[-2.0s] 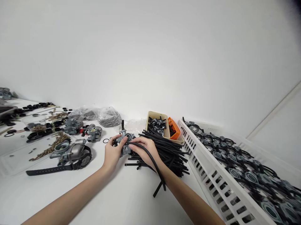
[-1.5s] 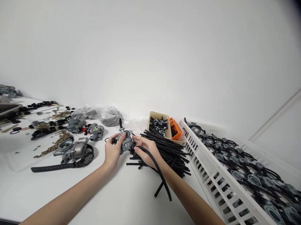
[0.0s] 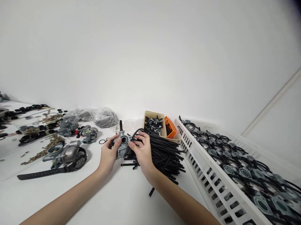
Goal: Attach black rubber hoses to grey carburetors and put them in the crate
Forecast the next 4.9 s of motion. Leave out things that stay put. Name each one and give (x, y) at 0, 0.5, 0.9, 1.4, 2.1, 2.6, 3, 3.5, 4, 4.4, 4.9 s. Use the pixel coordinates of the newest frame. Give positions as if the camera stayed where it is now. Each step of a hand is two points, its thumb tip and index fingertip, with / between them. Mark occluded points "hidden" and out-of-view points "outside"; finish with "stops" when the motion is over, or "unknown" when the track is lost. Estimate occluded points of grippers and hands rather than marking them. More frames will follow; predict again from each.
grey carburetor: (123, 145) (122, 144) (120, 146) (123, 154) (129, 156) (130, 155) (125, 146) (117, 140) (118, 141) (119, 141) (121, 141)
long black rubber hose: (138, 131) (134, 131) (120, 158) (114, 140) (109, 157) (115, 162) (127, 156) (128, 144) (127, 145) (129, 145) (131, 144)
left hand: (120, 137)/(119, 135) (117, 136)/(121, 134) (107, 134)/(120, 136) (120, 138)/(124, 138) (122, 138)/(131, 135) (121, 144)/(134, 136) (124, 139)/(123, 130) (121, 136)/(112, 128) (121, 136)/(114, 129) (122, 136)/(116, 128) (123, 138)/(117, 127)
right hand: (128, 143)/(139, 134) (126, 142)/(129, 130) (121, 150)/(124, 131) (125, 163)/(126, 128) (136, 164)/(132, 124) (140, 160)/(135, 124) (138, 139)/(138, 123) (131, 147)/(129, 148) (134, 144)/(130, 145) (133, 144)/(130, 146) (124, 148)/(130, 131)

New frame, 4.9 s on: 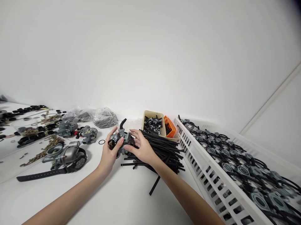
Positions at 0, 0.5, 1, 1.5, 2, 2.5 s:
grey carburetor: (120, 141) (122, 143) (115, 143) (118, 147) (120, 150) (121, 149)
long black rubber hose: (131, 144) (127, 143) (123, 147) (125, 151) (125, 155) (125, 154)
left hand: (123, 138)/(117, 127) (115, 132)/(118, 127) (110, 131)/(121, 127) (114, 133)/(124, 132) (117, 136)/(126, 140) (113, 133)/(126, 131)
right hand: (124, 148)/(129, 131) (126, 144)/(133, 131) (122, 154)/(124, 157) (125, 149)/(127, 138) (126, 155)/(125, 129) (133, 135)/(132, 126)

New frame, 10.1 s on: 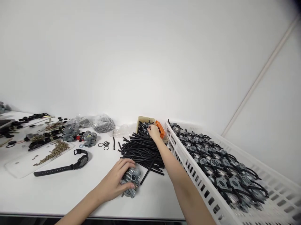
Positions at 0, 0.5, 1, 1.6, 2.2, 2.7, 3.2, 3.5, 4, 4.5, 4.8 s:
grey carburetor: (131, 180) (131, 181) (134, 159) (145, 119) (142, 124) (129, 133) (145, 119) (145, 119) (142, 124) stops
metal cap with curved black rubber sleeve: hidden (151, 123) (153, 118) (170, 114) (178, 118) (163, 121) (167, 114) (167, 116) (163, 121) stops
left hand: (134, 186)/(136, 170) (125, 205)/(133, 161) (140, 170)/(135, 152) (150, 124)/(144, 107) (147, 130)/(143, 106) (131, 139)/(130, 118) (144, 121)/(146, 103) (144, 120)/(147, 103) (140, 125)/(143, 108) stops
right hand: (146, 127)/(148, 125) (150, 122)/(151, 120) (159, 117)/(157, 117) (172, 113)/(172, 108) (175, 117)/(173, 113) (159, 122)/(158, 119) (164, 112)/(162, 111) (164, 114)/(162, 113) (159, 120)/(160, 119) (158, 120)/(158, 120) (156, 121)/(158, 122)

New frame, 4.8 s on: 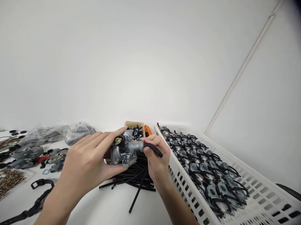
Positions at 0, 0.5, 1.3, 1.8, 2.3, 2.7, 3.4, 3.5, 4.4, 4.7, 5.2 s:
grey carburetor: (124, 149) (123, 149) (122, 150) (122, 149) (121, 149) (121, 149) (122, 148) (123, 149) (126, 150) (129, 149) (131, 151)
metal cap with curved black rubber sleeve: (150, 147) (150, 147) (152, 148) (149, 146) (149, 145) (148, 144) (147, 141) (148, 140) (148, 136) (153, 137) (156, 139)
left hand: (123, 153)/(125, 129) (124, 153)/(126, 130) (127, 157)/(126, 129) (127, 157)/(126, 129) (127, 155)/(125, 129) (128, 156)/(125, 129) (132, 158)/(123, 131) (133, 159)/(123, 135) (136, 156)/(121, 142) (134, 153)/(126, 132) (132, 153)/(128, 132)
right hand: (144, 146)/(146, 146) (145, 145)/(146, 145) (146, 147)/(146, 144) (143, 145)/(143, 143) (139, 144)/(144, 144) (139, 144)/(143, 142) (140, 149)/(142, 138) (141, 147)/(142, 137) (142, 145)/(141, 135) (144, 144)/(142, 135) (146, 148)/(144, 137)

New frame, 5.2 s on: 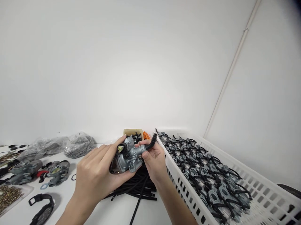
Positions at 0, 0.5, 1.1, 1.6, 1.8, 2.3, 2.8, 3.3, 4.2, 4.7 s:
left hand: (129, 158)/(125, 139) (134, 162)/(125, 142) (135, 162)/(124, 142) (134, 162)/(123, 143) (134, 161)/(124, 142) (135, 161)/(124, 141) (134, 162)/(124, 140) (132, 160)/(124, 139) (132, 162)/(122, 142) (133, 163)/(124, 140)

